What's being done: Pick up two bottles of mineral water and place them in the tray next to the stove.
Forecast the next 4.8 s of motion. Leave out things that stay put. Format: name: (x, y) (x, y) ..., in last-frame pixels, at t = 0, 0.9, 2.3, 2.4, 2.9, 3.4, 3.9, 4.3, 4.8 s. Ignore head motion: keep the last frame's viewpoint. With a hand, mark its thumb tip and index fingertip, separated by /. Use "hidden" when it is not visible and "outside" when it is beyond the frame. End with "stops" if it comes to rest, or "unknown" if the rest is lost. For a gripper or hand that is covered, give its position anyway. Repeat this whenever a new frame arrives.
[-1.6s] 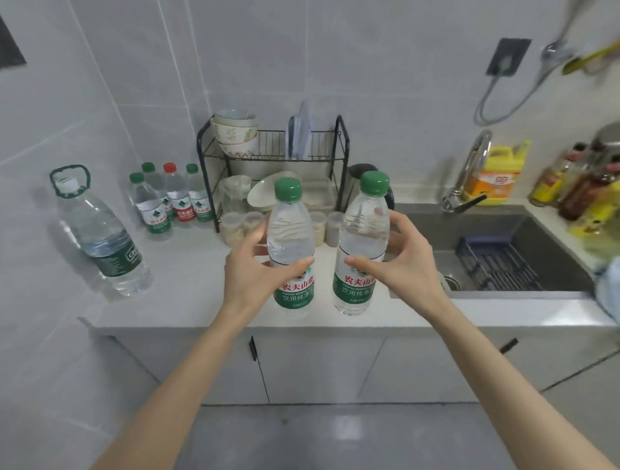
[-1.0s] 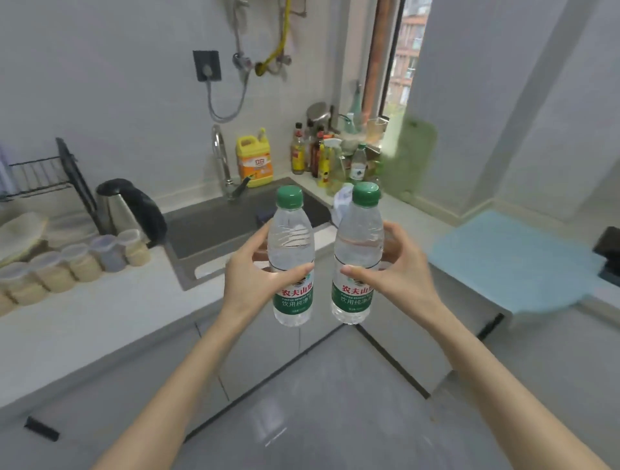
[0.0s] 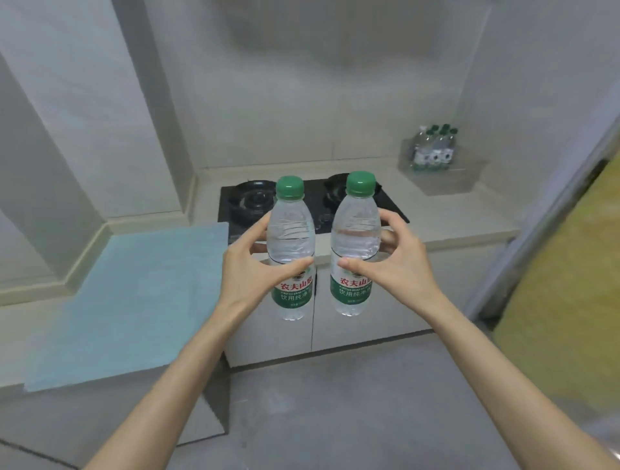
green-capped water bottle: (292, 250) (460, 157) (448, 126) (445, 134) (438, 152) stops
green-capped water bottle: (355, 245) (511, 160) (471, 127) (466, 134) (451, 151) (451, 158) (455, 153) (458, 149) (457, 148)
left hand: (309, 262)/(286, 212) (471, 166)/(451, 143) (455, 133)/(441, 119) (452, 139)/(438, 126) (443, 159)/(433, 147) (439, 159)/(428, 146) (433, 156)/(419, 149) stops
right hand: (337, 265)/(361, 213) (496, 172)/(518, 145) (462, 136)/(476, 120) (458, 142)/(470, 126) (446, 158)/(453, 144) (447, 161)/(451, 151) (454, 147)/(452, 141) (459, 142)/(457, 137) (459, 142)/(458, 134)

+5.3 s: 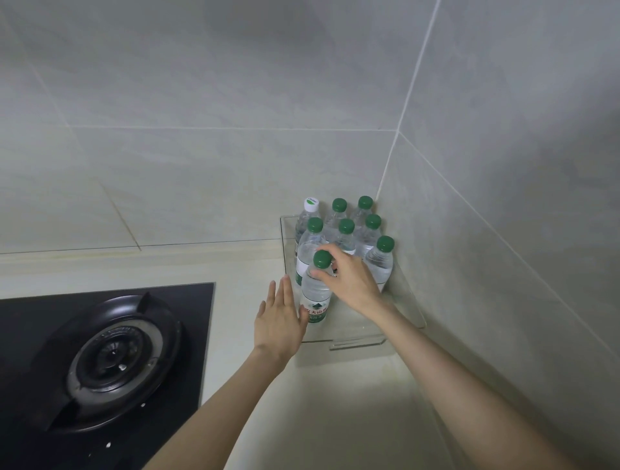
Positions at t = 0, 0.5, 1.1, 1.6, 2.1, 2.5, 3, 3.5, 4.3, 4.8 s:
green-capped water bottle: (317, 288) (346, 278) (348, 281) (354, 273) (354, 273) hidden hidden hidden hidden hidden
left hand: (301, 300)/(284, 273) (301, 301)/(283, 274) (303, 301)/(285, 273) (232, 298)/(223, 264) outside unknown
right hand: (312, 270)/(317, 251) (345, 259)/(350, 240) (356, 261)/(356, 237) (296, 281)/(293, 244) outside/(71, 441) unknown

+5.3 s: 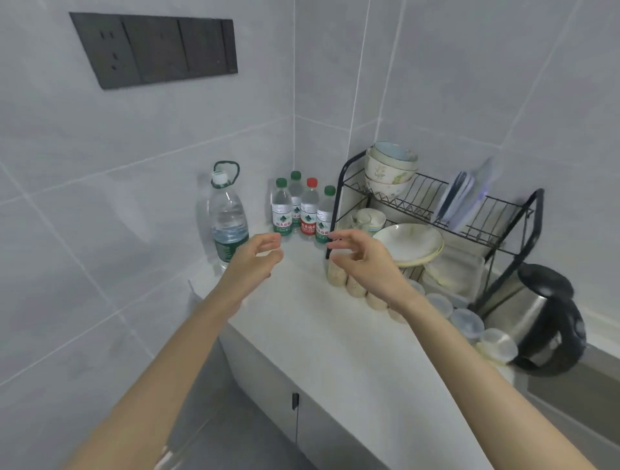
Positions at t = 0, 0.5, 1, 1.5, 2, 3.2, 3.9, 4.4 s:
green-capped water bottle: (282, 208) (282, 208) (286, 212) (288, 216) (284, 233) (287, 294) (289, 296) (286, 274)
red-capped water bottle: (309, 207) (309, 207) (309, 213) (309, 218) (309, 228) (320, 294) (322, 298) (338, 287)
left hand: (281, 250)/(282, 231) (289, 191)/(280, 176) (287, 186)/(285, 184) (289, 192)/(286, 187) (288, 204)/(285, 197) (298, 284)/(288, 254) (298, 300)/(288, 270) (296, 286)/(283, 251)
right hand: (331, 256)/(327, 238) (318, 202)/(313, 189) (307, 185)/(305, 178) (304, 188)/(303, 186) (305, 199)/(301, 189) (315, 287)/(314, 248) (307, 298)/(322, 266) (321, 292)/(347, 259)

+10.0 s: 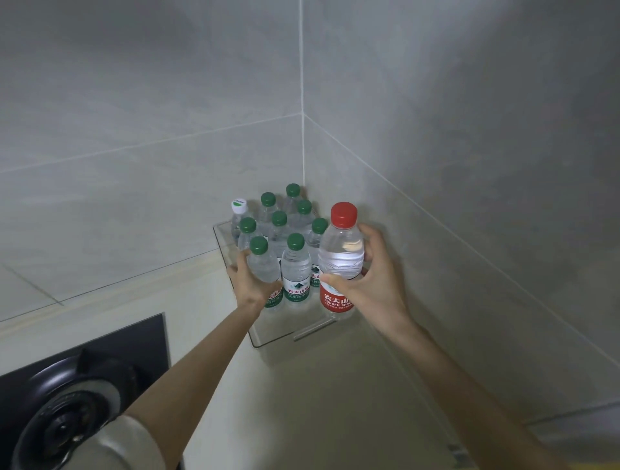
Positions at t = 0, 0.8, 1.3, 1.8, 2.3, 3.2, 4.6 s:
red-capped water bottle: (340, 260) (330, 250) (328, 269) (328, 278) (328, 279) (312, 308) hidden
left hand: (285, 283)/(254, 254) (262, 311)/(237, 271) (254, 308)/(234, 273) (253, 310)/(237, 273) (250, 312)/(238, 274) (152, 356)/(158, 323) unknown
right hand: (322, 279)/(347, 229) (312, 263)/(341, 220) (315, 282)/(336, 248) (321, 273)/(331, 236) (326, 267)/(331, 242) (265, 332)/(257, 299) unknown

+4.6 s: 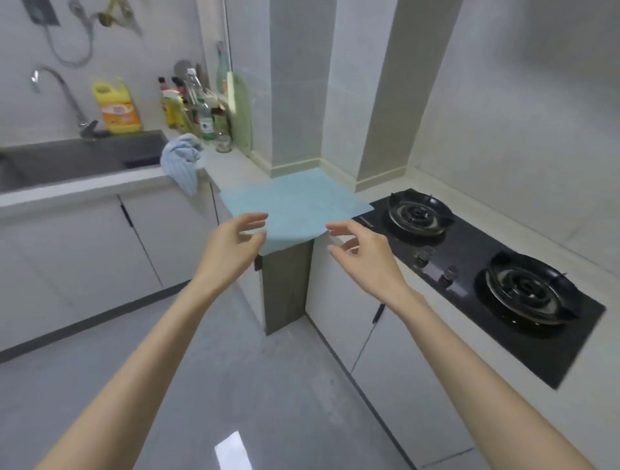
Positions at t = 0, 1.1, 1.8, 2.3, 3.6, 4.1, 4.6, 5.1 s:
left hand: (264, 229)/(270, 211) outside outside outside outside outside outside outside
right hand: (329, 248)/(326, 227) outside outside outside outside outside outside outside

